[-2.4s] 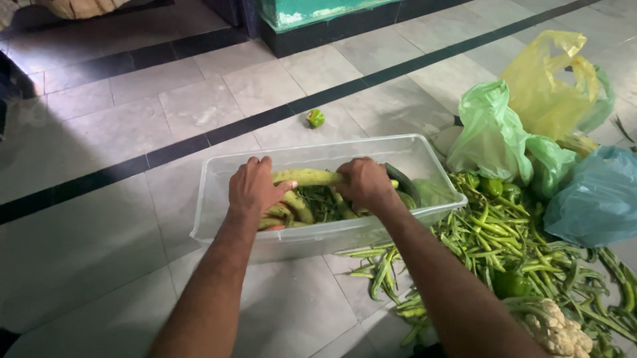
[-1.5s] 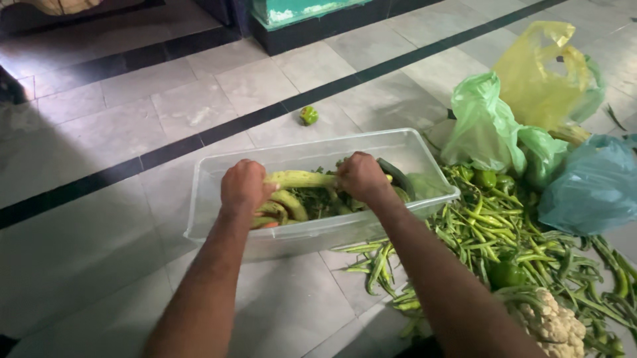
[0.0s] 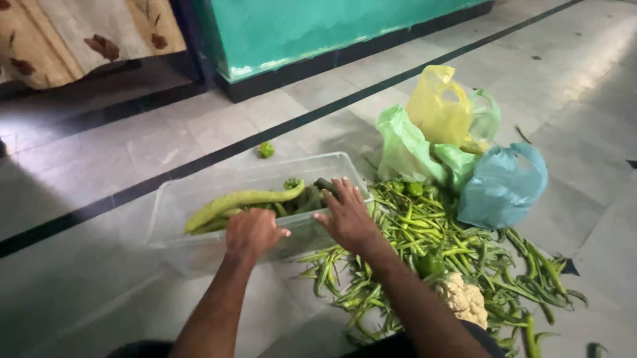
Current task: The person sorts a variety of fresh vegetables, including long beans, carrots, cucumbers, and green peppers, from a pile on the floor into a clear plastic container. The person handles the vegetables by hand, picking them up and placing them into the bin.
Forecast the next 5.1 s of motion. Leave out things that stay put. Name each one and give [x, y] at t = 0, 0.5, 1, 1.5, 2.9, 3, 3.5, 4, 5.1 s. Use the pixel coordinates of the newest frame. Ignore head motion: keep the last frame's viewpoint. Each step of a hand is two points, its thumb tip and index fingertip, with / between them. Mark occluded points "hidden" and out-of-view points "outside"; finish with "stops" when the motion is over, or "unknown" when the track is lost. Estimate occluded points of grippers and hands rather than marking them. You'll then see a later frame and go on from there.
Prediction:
clear plastic container: [257, 213] [258, 202] [270, 196] stops
green bell pepper: [397, 187] [397, 187] [397, 187] hidden [407, 174] [382, 163] [253, 193] [252, 191] hidden
green bell pepper: [415, 189] [415, 189] [415, 189] hidden [420, 164] [409, 162] [274, 178] [283, 178] [275, 202]
left hand: [288, 235]/[269, 230] [295, 217]/[279, 198] [382, 236]/[381, 213] [388, 205]/[376, 184] [422, 180]/[402, 162] [400, 168]/[377, 149] [264, 199]/[246, 192] [259, 194]/[235, 179] [265, 213]/[262, 211]
right hand: [316, 218]/[325, 190] [350, 219]/[358, 179] [383, 217]/[392, 200] [405, 190]/[417, 173] [418, 179]/[420, 170] [405, 175]/[409, 171] [270, 180]/[280, 169] [261, 174]/[284, 182] [275, 193]/[287, 196]

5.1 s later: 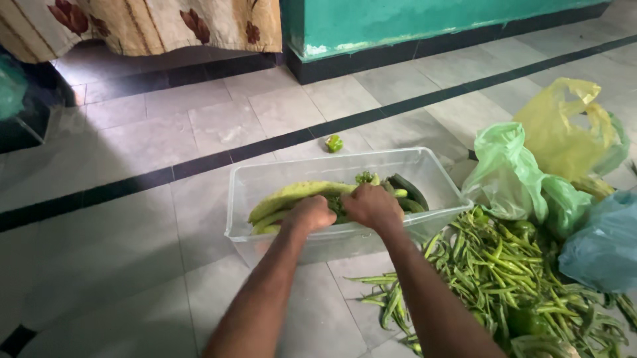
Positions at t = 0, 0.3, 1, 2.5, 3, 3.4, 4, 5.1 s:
green bell pepper: [333, 143] [333, 143] [337, 132] [336, 121] [341, 188] [341, 194] [334, 203] [337, 204]
green bell pepper: [336, 206] [340, 215] [349, 238] [349, 238] hidden hidden hidden hidden
left hand: [328, 217]/[323, 213] [342, 190]/[335, 190] [337, 141]/[333, 130] [343, 131]/[331, 116] [340, 196]/[331, 184] [343, 195]/[333, 188] [327, 207]/[323, 207] [324, 211]/[321, 204]
right hand: [345, 199]/[355, 203] [344, 207]/[357, 210] [342, 152]/[342, 133] [343, 130]/[343, 105] [346, 196]/[346, 179] [343, 199]/[347, 185] [338, 187]/[366, 196] [352, 209]/[357, 211]

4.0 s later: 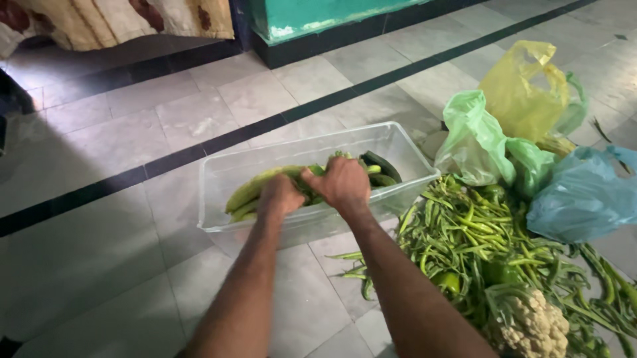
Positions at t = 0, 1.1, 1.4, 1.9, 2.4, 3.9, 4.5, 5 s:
long pale green gourd: [275, 174] [275, 174] [275, 174] [277, 171] [270, 136] [177, 250] stops
left hand: [299, 190]/[296, 190] [297, 194]/[295, 188] [287, 185]/[272, 168] [281, 184]/[272, 165] [277, 154]/[266, 120] [275, 119]/[273, 111] [456, 260]/[461, 237] [439, 293]/[433, 280]
right hand: [304, 169]/[333, 175] [324, 189]/[329, 191] [320, 184]/[317, 162] [317, 181]/[321, 167] [319, 158]/[324, 140] [325, 179]/[328, 179] [468, 237]/[482, 230] [469, 252]/[476, 256]

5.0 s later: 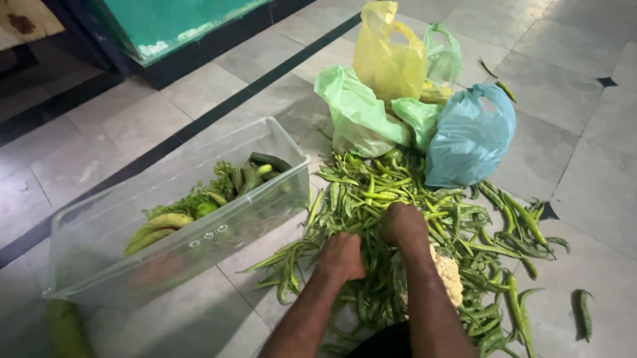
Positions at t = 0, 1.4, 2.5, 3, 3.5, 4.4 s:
green bell pepper: hidden [249, 161] [170, 200] [168, 205] [185, 192] [189, 191]
large green bell pepper: hidden [289, 181] [201, 185] [203, 189] [207, 192] [207, 196]
left hand: [359, 267]/[354, 255] [271, 164]/[241, 143] [197, 204]/[169, 200] [172, 200]/[164, 192] [189, 201]/[178, 194] [191, 201]/[178, 194]
right hand: [383, 216]/[392, 217] [286, 200]/[292, 161] [201, 197]/[210, 165] [215, 186]/[209, 169] [219, 188]/[215, 178] [217, 191]/[214, 182]

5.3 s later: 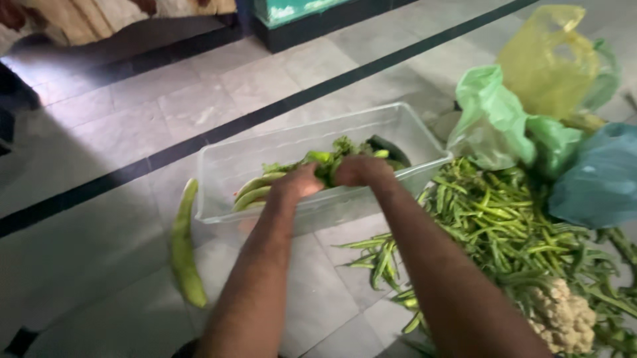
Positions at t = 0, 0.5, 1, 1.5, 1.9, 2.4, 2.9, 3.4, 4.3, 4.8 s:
left hand: [318, 188]/[314, 162] [322, 183]/[319, 168] [320, 185]/[315, 178] [318, 180]/[317, 166] [322, 184]/[311, 180] [320, 185]/[306, 180] [319, 179]/[311, 173] [434, 175]/[435, 163] [469, 187]/[465, 154] [464, 189]/[462, 162]
right hand: [342, 181]/[345, 183] [330, 184]/[323, 167] [331, 186]/[323, 174] [328, 174]/[338, 175] [328, 165]/[346, 166] [330, 163]/[345, 165] [330, 158]/[339, 162] [437, 172]/[442, 163] [478, 181]/[511, 164] [478, 180]/[512, 165]

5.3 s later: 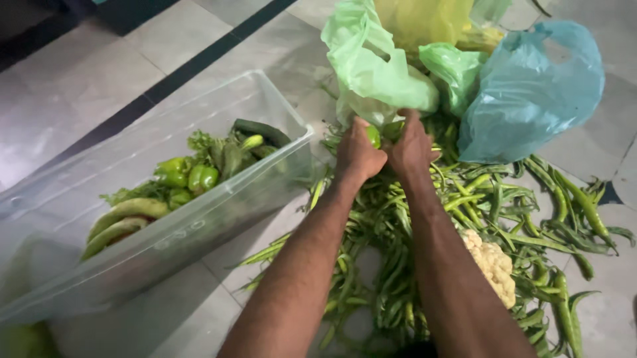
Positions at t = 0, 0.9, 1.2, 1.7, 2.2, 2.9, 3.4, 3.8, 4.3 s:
small green bell pepper: [371, 136] [168, 167] [133, 195] hidden hidden hidden hidden hidden hidden
dark green bell pepper: [393, 131] [203, 141] [152, 185] [158, 199] hidden hidden hidden hidden hidden
left hand: [383, 147]/[365, 122] [200, 185]/[150, 156] [150, 210]/[130, 191] [126, 209]/[119, 211] [144, 216]/[151, 203] [144, 213]/[154, 200] [149, 216]/[153, 210] [142, 217]/[143, 212] [144, 217]/[145, 208]
right hand: [384, 142]/[402, 112] [194, 160]/[200, 124] [143, 209]/[154, 169] [140, 204]/[159, 186] [186, 206]/[182, 195] [198, 204]/[184, 200] [192, 205]/[169, 204] [191, 202]/[181, 203] [195, 199]/[196, 193]

